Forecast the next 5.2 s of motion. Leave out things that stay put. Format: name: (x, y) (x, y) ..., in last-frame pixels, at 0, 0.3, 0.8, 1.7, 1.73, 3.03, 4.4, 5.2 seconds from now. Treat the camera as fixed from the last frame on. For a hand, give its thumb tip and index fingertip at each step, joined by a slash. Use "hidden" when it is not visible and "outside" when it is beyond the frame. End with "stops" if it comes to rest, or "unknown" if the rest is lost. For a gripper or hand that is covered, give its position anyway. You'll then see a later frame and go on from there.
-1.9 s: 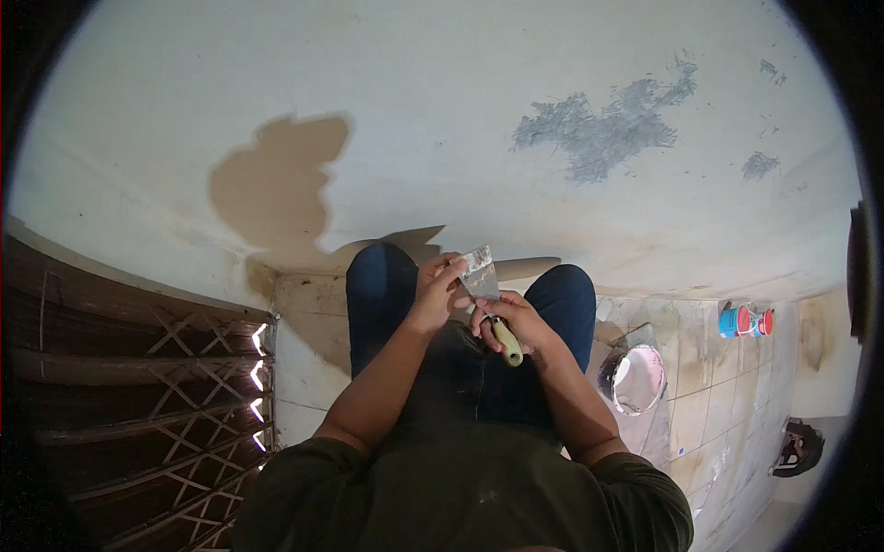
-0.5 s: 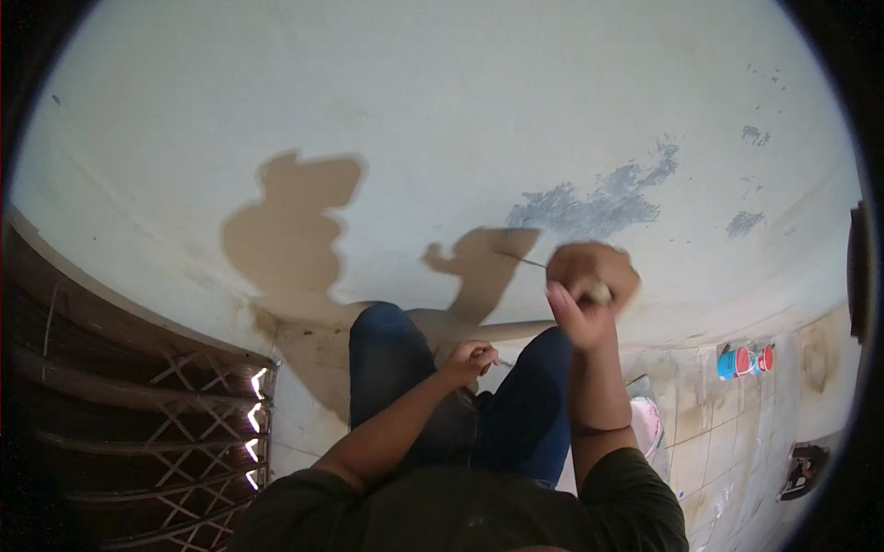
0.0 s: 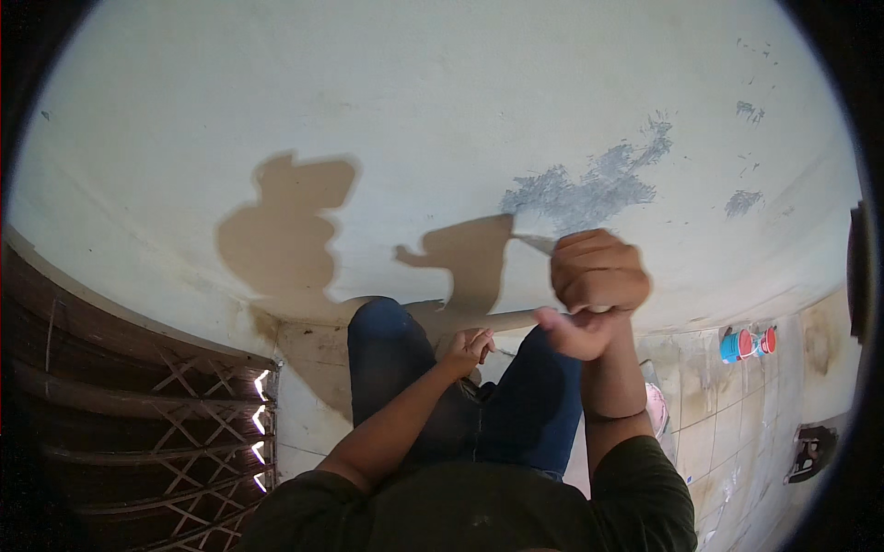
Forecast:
metal putty knife with pale green handle: (550, 248) (511, 352) (508, 358) (584, 266) (590, 275) (564, 244) (546, 241) (528, 290)
left hand: (493, 331)/(492, 351) (498, 343)/(488, 355) (505, 367)/(494, 359) (496, 345)/(490, 356) (495, 345)/(489, 355) (493, 343)/(489, 355) (497, 343)/(493, 354) (481, 349)/(487, 361)
right hand: (544, 312)/(587, 312) (500, 356)/(535, 369) (513, 350)/(531, 368) (672, 339)/(612, 320) (682, 369)/(622, 342) (597, 307)/(589, 318) (566, 289)/(573, 299) (555, 324)/(535, 336)

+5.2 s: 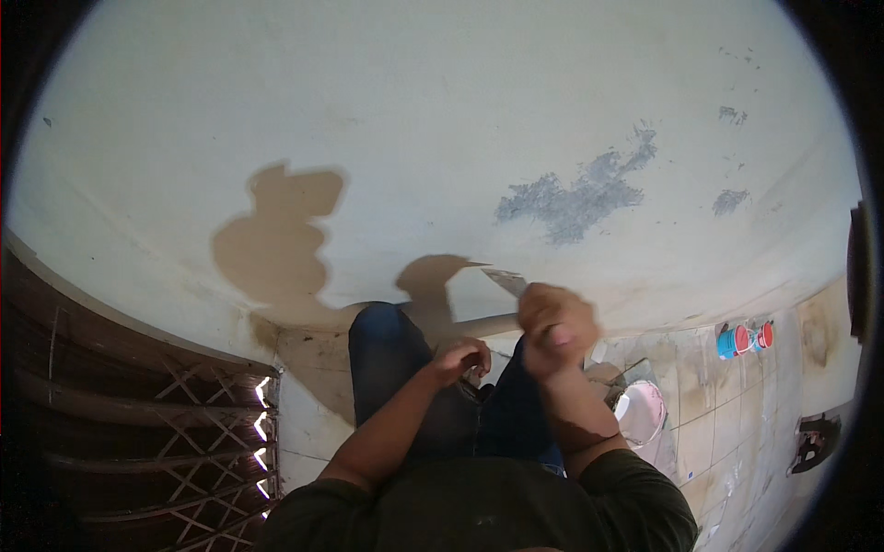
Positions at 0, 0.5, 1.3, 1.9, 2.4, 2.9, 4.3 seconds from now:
metal putty knife with pale green handle: (522, 290) (458, 324) (550, 208) (482, 322) (480, 323) (481, 323) (551, 283)
left hand: (479, 350)/(484, 362) (464, 335)/(475, 331) (462, 307)/(467, 303) (495, 338)/(478, 321) (495, 341)/(481, 327) (496, 340)/(483, 325) outside
right hand: (549, 321)/(530, 334) (467, 372)/(477, 360) (536, 254)/(536, 234) (466, 331)/(465, 329) (464, 331)/(465, 332) (465, 331)/(465, 333) (534, 304)/(532, 303)

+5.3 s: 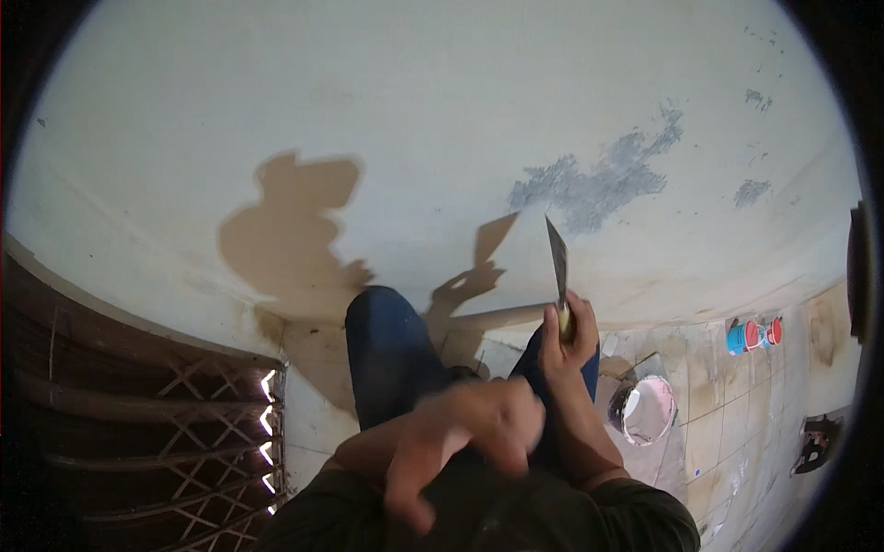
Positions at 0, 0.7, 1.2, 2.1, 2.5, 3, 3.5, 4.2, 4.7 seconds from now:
metal putty knife with pale green handle: (562, 280) (526, 345) (610, 326) (577, 236) (554, 261) (485, 353) (465, 320) (465, 334) (538, 238)
left hand: (424, 500)/(521, 463) (493, 340)/(491, 334) (486, 312)/(486, 315) (490, 311)/(492, 313) (484, 301)/(490, 308) (487, 311)/(492, 322) (453, 289)/(457, 290) (459, 299)/(464, 291) (466, 292)/(478, 299)
right hand: (556, 309)/(570, 292) (578, 332)/(565, 343) (642, 363)/(645, 371) (584, 290)/(608, 305) (530, 331)/(562, 342) (458, 394)/(472, 399) (475, 346)/(485, 330) (464, 366)/(469, 341) (542, 251)/(517, 259)

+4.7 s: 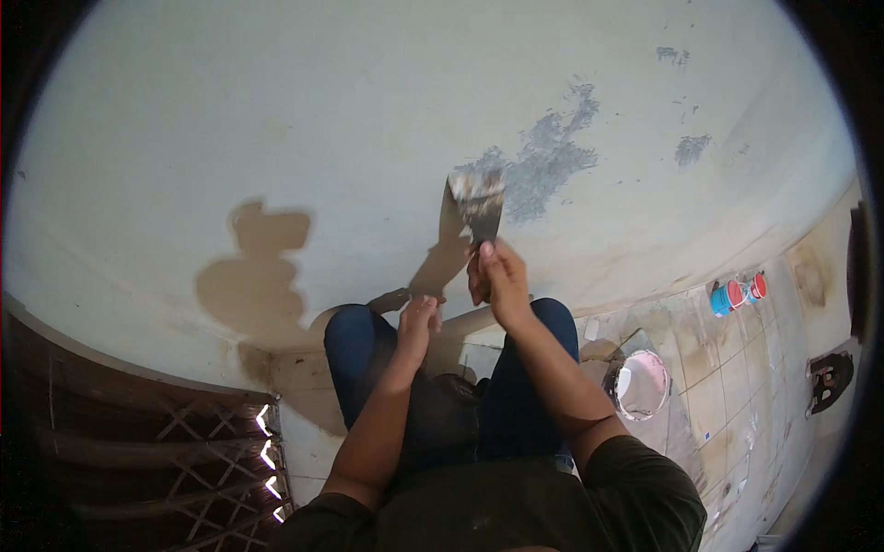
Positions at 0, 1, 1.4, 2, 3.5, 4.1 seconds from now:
metal putty knife with pale green handle: (483, 232) (420, 292) (418, 271) (407, 256) (423, 280) (414, 262)
left hand: (429, 297)/(443, 303) (422, 299)/(427, 305) (425, 271)/(426, 279) (414, 255)/(430, 272) (426, 287)/(437, 293) (425, 268)/(431, 267)
right hand: (489, 243)/(468, 256) (440, 378)/(443, 367) (439, 376)/(447, 371) (441, 376)/(442, 372) (437, 380)/(445, 373) (439, 372)/(444, 365)

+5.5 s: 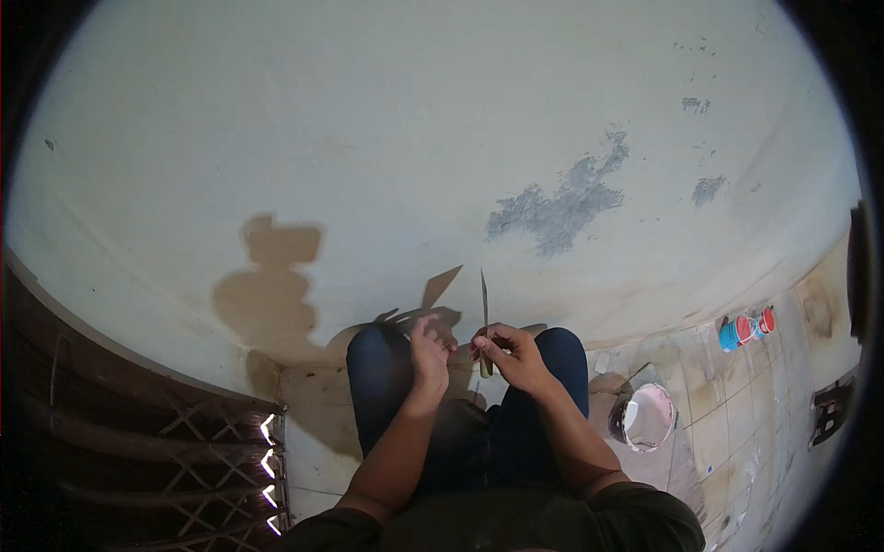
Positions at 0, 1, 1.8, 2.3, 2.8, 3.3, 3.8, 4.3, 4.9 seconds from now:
metal putty knife with pale green handle: (486, 323) (488, 286) (536, 292) (506, 279) (501, 270) (555, 197) (530, 251) (498, 311) (517, 301)
right hand: (479, 341)/(477, 346) (477, 302)/(470, 309) (555, 296)/(515, 310) (516, 285)/(491, 307) (510, 283)/(484, 301) (567, 211)/(524, 234) (533, 266)/(519, 287) (503, 322)/(499, 343) (525, 317)/(506, 339)

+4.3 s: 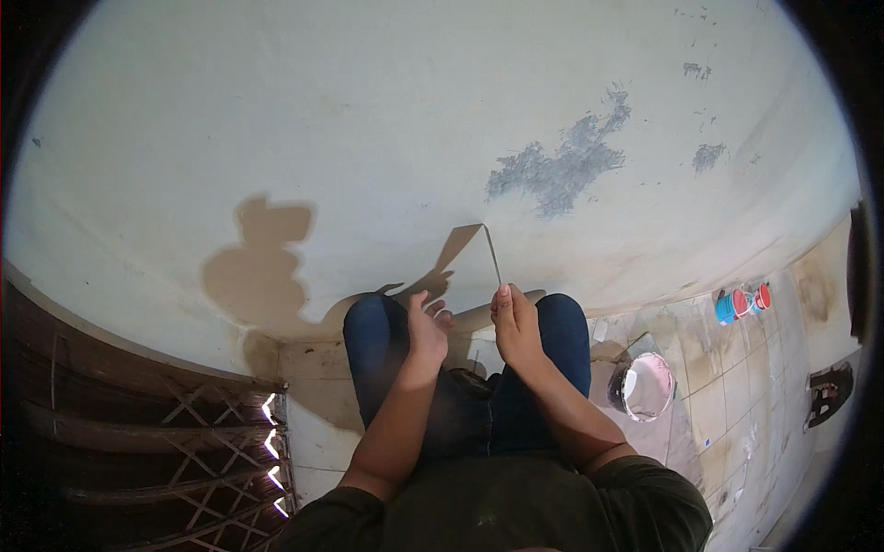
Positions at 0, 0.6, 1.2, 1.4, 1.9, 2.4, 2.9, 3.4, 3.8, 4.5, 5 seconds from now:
metal putty knife with pale green handle: (499, 276) (518, 264) (564, 224) (556, 234) (539, 233) (507, 227) (508, 220) (505, 218) (500, 224) (531, 207) (491, 310)
left hand: (424, 292)/(431, 294) (431, 290)/(439, 290) (427, 287)/(435, 291) (427, 293)/(436, 295) (430, 294)/(440, 297) (425, 295)/(439, 294) (427, 296)/(442, 294) (427, 295)/(442, 296) (420, 293)/(431, 293) (441, 296)/(450, 299) (473, 321)/(479, 292)
right hand: (504, 287)/(499, 309) (527, 281)/(507, 304) (570, 244)/(555, 263) (564, 251)/(547, 253) (539, 256)/(537, 249) (498, 255)/(508, 240) (497, 251)/(509, 236) (502, 250)/(512, 235) (506, 248)/(502, 244) (527, 224)/(518, 228) (499, 322)/(501, 323)

